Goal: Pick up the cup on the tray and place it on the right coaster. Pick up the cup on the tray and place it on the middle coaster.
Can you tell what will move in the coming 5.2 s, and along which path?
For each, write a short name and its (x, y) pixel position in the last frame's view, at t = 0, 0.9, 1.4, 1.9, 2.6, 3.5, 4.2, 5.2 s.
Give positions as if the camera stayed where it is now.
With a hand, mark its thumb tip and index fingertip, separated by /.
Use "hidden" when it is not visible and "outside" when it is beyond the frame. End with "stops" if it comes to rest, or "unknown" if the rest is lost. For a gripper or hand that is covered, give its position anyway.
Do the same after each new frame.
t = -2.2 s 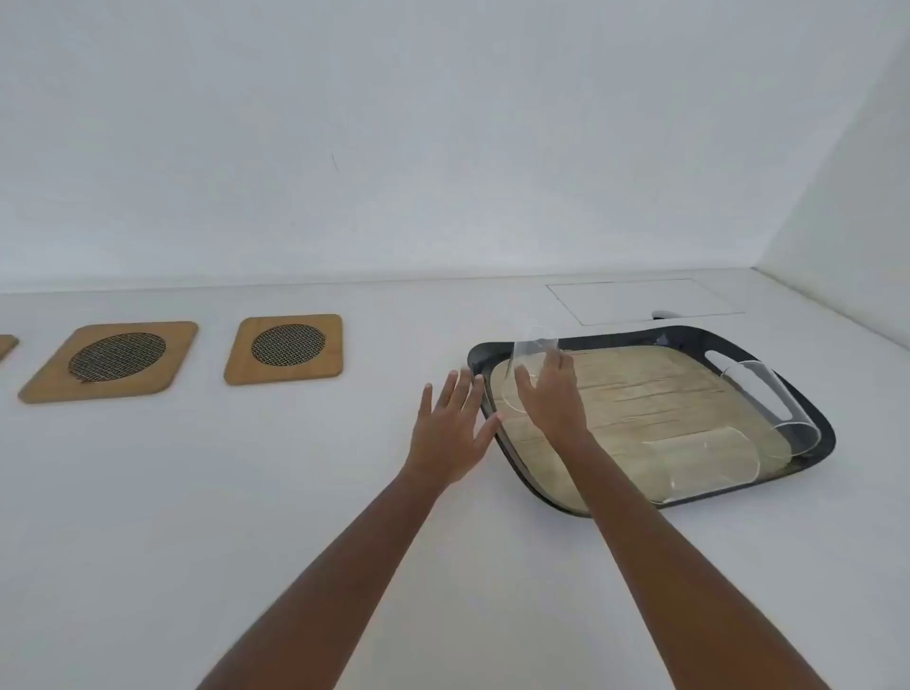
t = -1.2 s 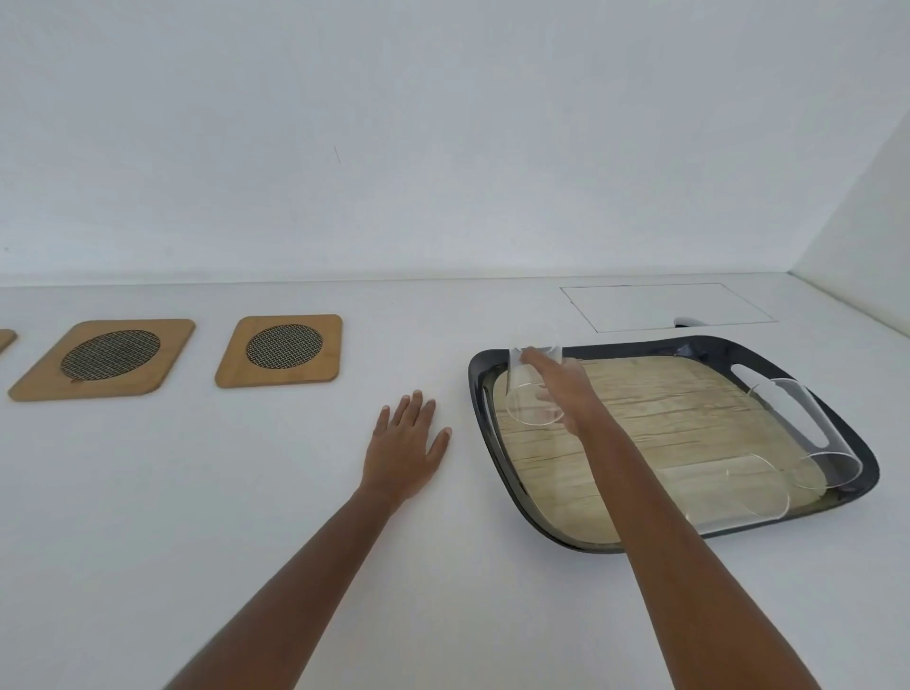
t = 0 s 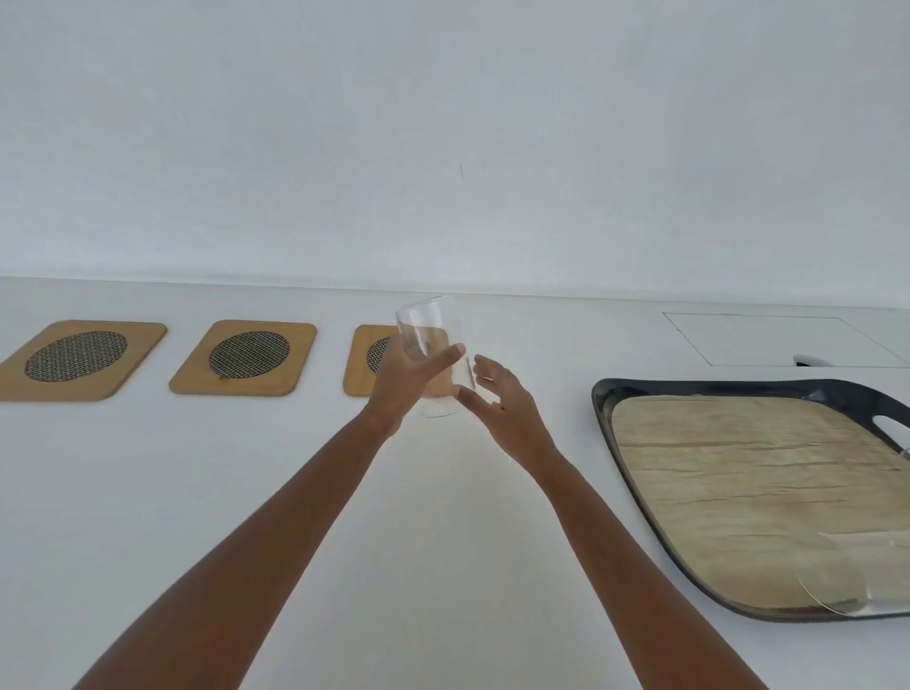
clear glass cup: (434, 356) (400, 311) (408, 320) stops
clear glass cup: (867, 573) (867, 573) (867, 573) (867, 573) (867, 573) (867, 573) (869, 560) (655, 397)
left hand: (463, 347)/(445, 345) (427, 316)/(386, 292) (431, 328)/(391, 301) (434, 333)/(393, 305) (452, 408)/(417, 363) (646, 437)/(636, 389) (898, 615)/(824, 504) (711, 346)/(650, 308)
right hand: (457, 388)/(476, 355) (484, 410)/(498, 381) (483, 406)/(497, 376) (484, 406)/(497, 377) (486, 408)/(499, 380) (660, 444)/(671, 406) outside (661, 421)/(692, 362)

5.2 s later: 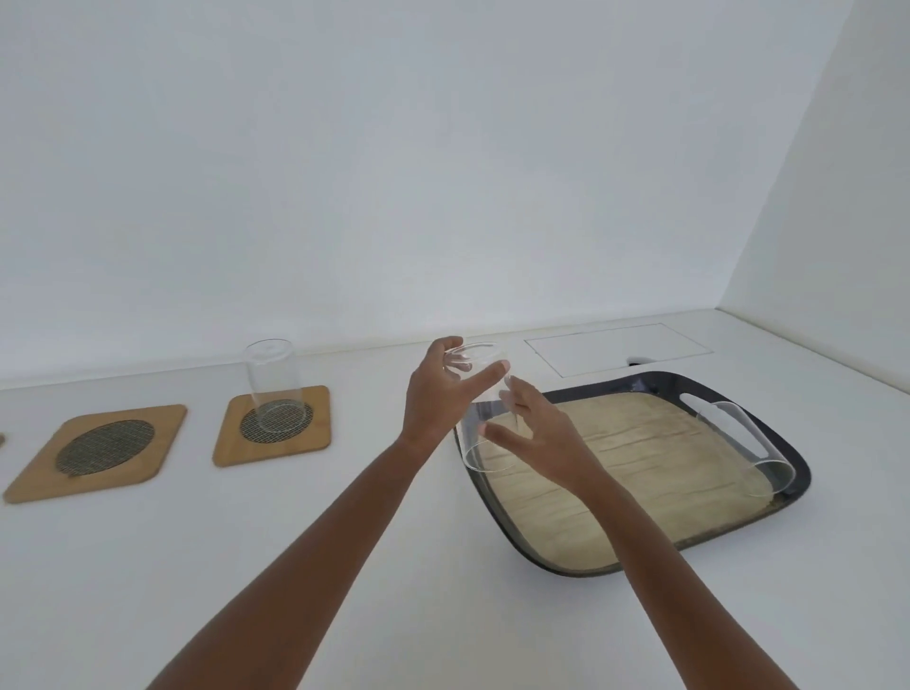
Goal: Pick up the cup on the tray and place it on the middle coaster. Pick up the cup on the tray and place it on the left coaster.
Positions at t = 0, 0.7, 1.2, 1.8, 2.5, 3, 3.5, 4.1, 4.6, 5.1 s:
clear glass cup: (483, 408) (309, 416) (183, 428) (122, 407) (102, 412) (100, 413) (89, 409) stops
left hand: (500, 359)/(462, 337) (306, 399)/(306, 386) (156, 412)/(155, 403) (55, 521)/(8, 489) (63, 492)/(21, 459) (61, 491)/(23, 458) (52, 495)/(10, 463) (85, 541)/(45, 512) (291, 498)/(259, 462) (523, 461)/(494, 421)
right hand: (476, 426)/(503, 375) (285, 423)/(299, 391) (112, 454)/(173, 409) (67, 422)/(132, 379) (56, 427)/(119, 385) (59, 426)/(118, 387) (77, 433)/(149, 388) (181, 526)/(212, 482) (300, 493)/(327, 450) (538, 454)/(550, 422)

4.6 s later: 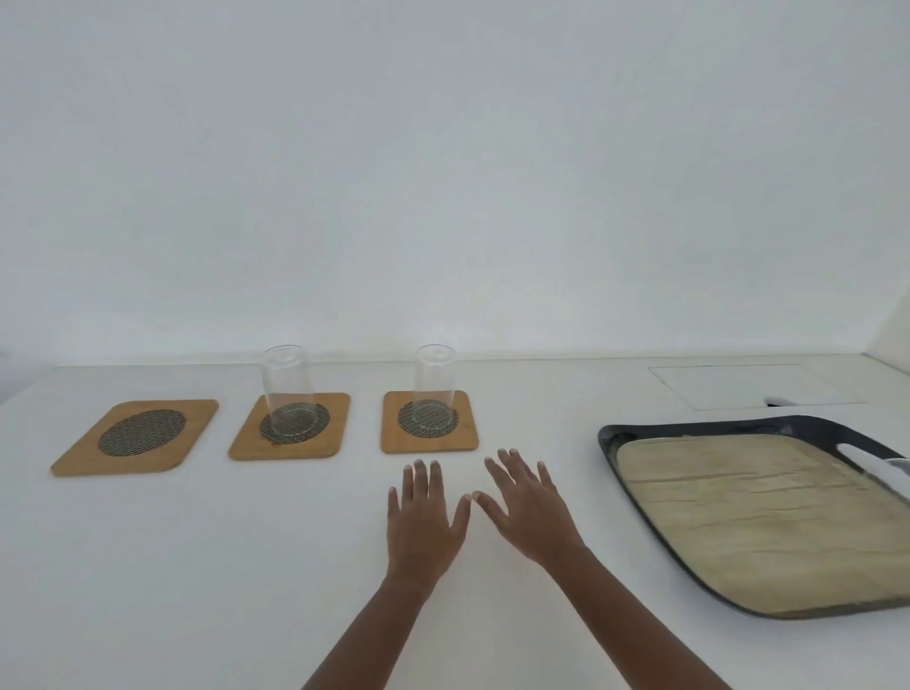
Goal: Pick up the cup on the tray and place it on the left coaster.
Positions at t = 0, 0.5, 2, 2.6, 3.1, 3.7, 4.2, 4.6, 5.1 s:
clear glass cup: (893, 481) (893, 481) (855, 471) (708, 453) (567, 444) (384, 459) (245, 456) (188, 435) (161, 387)
left hand: (464, 492)/(430, 455) (688, 489)/(651, 446) (771, 496)/(731, 470) (720, 433)/(711, 448) (598, 430)/(582, 436) (396, 440)/(382, 438) (257, 451)/(228, 432) (123, 439)/(131, 422) (121, 478)/(69, 452)
right hand: (475, 488)/(487, 452) (699, 485)/(705, 454) (846, 482)/(876, 455) (730, 451)/(690, 449) (562, 450)/(568, 422) (368, 475)/(393, 441) (218, 479)/(253, 439) (151, 457)/(206, 412) (132, 399)/(172, 367)

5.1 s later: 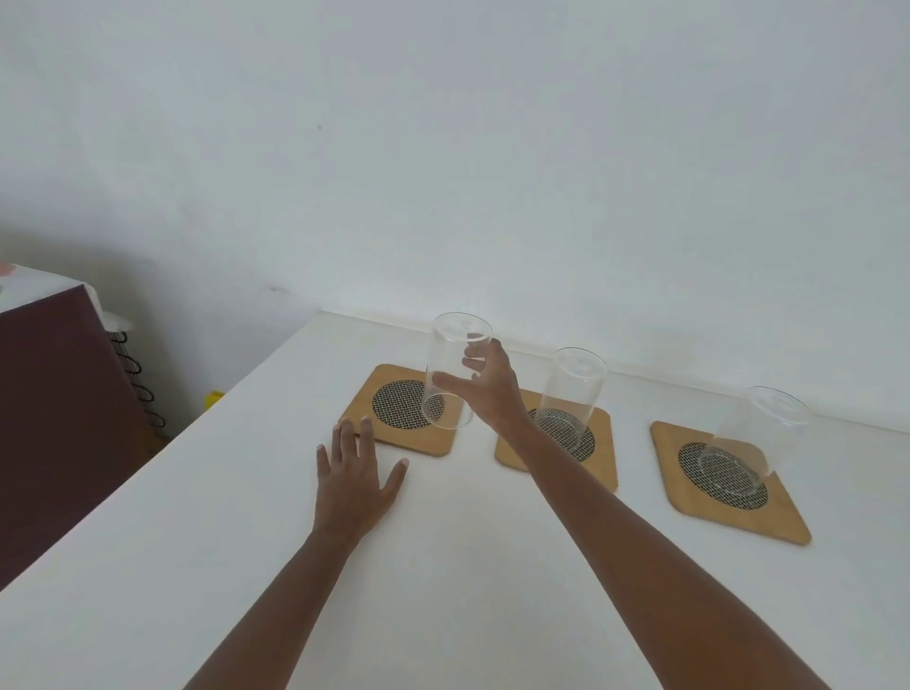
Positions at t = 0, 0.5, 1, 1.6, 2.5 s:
clear glass cup: (455, 370) (421, 359) (415, 368) stops
left hand: (403, 455)/(360, 413) (400, 436)/(349, 402) (401, 437)/(349, 402) (401, 437)/(350, 405) (417, 460)/(387, 418)
right hand: (432, 378)/(463, 349) (397, 367)/(428, 338) (396, 373)/(423, 348) (387, 370)/(425, 341) (456, 465)/(477, 424)

